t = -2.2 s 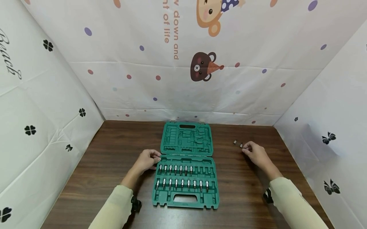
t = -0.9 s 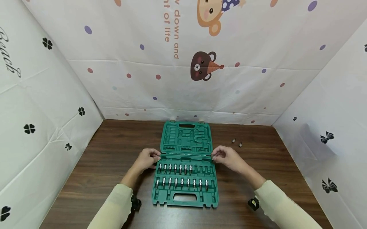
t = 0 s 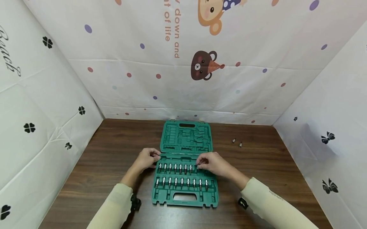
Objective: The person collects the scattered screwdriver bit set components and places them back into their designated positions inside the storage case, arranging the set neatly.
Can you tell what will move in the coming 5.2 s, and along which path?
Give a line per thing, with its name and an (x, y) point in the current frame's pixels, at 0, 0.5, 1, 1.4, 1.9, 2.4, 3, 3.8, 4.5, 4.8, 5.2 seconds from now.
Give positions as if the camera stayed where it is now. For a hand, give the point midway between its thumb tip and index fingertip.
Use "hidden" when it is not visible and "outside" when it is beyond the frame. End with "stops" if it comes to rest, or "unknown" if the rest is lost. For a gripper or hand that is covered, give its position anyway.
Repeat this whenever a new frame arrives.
right hand: (198, 168) (196, 170) (195, 169) (195, 167) (195, 167) (195, 166) (205, 162) (233, 151) (241, 147) stops

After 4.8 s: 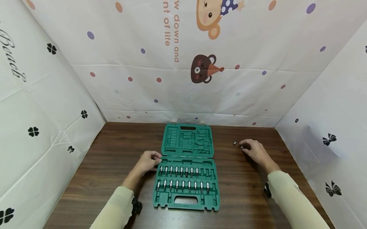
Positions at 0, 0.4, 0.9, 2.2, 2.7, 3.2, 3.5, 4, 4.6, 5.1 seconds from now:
silver screwdriver bit socket: (242, 147) (241, 147) (241, 148) (236, 150) (228, 154) (219, 158) (211, 163) (204, 167) (202, 171) (202, 171)
right hand: (243, 148) (242, 148) (242, 149) (238, 150) (231, 154) (221, 159) (213, 163) (206, 168) (203, 171) (201, 171)

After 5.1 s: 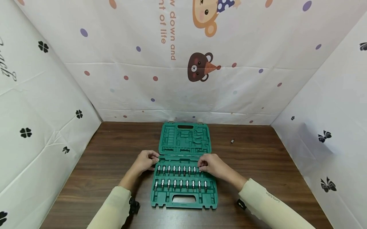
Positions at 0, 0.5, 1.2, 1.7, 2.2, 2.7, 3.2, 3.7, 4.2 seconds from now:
right hand: (199, 170) (199, 169) (199, 168) (204, 165) (216, 154) (228, 147) (233, 143) stops

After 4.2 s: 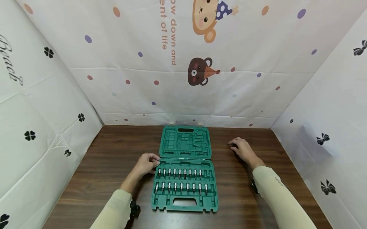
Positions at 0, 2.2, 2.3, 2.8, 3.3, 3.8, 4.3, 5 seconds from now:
silver screwdriver bit socket: (231, 146) (216, 157) (214, 158) (209, 167) (205, 171) stops
right hand: (232, 147) (217, 158) (216, 160) (210, 169) (206, 173) (205, 173) stops

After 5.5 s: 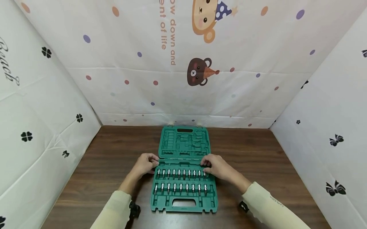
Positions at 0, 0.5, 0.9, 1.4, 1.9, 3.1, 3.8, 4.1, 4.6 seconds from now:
green plastic tool case: (185, 169) (185, 169) (185, 169) (185, 169) (184, 168) (186, 164) (190, 156) (191, 154) (192, 151)
left hand: (158, 163) (155, 144) (156, 136) (161, 136) (161, 137) (161, 133) (164, 127) stops
right hand: (203, 169) (212, 145) (212, 138) (209, 138) (208, 138) (213, 133) (219, 126) (220, 124) (221, 123)

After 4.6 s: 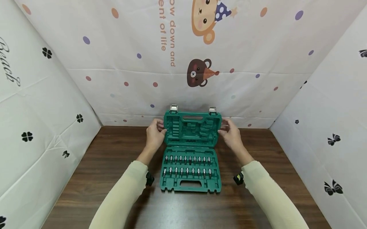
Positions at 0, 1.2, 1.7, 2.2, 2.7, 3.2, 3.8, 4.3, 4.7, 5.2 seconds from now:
green plastic tool case: (192, 152) (193, 149) (193, 152) (193, 153) (193, 157) stops
left hand: (165, 127) (166, 130) (166, 132) (166, 133) (165, 139) (165, 146) (164, 154) (165, 158) (167, 162) (167, 166)
right hand: (221, 124) (224, 128) (225, 133) (224, 136) (226, 143) (226, 151) (227, 160) (226, 163) (223, 166) (222, 168)

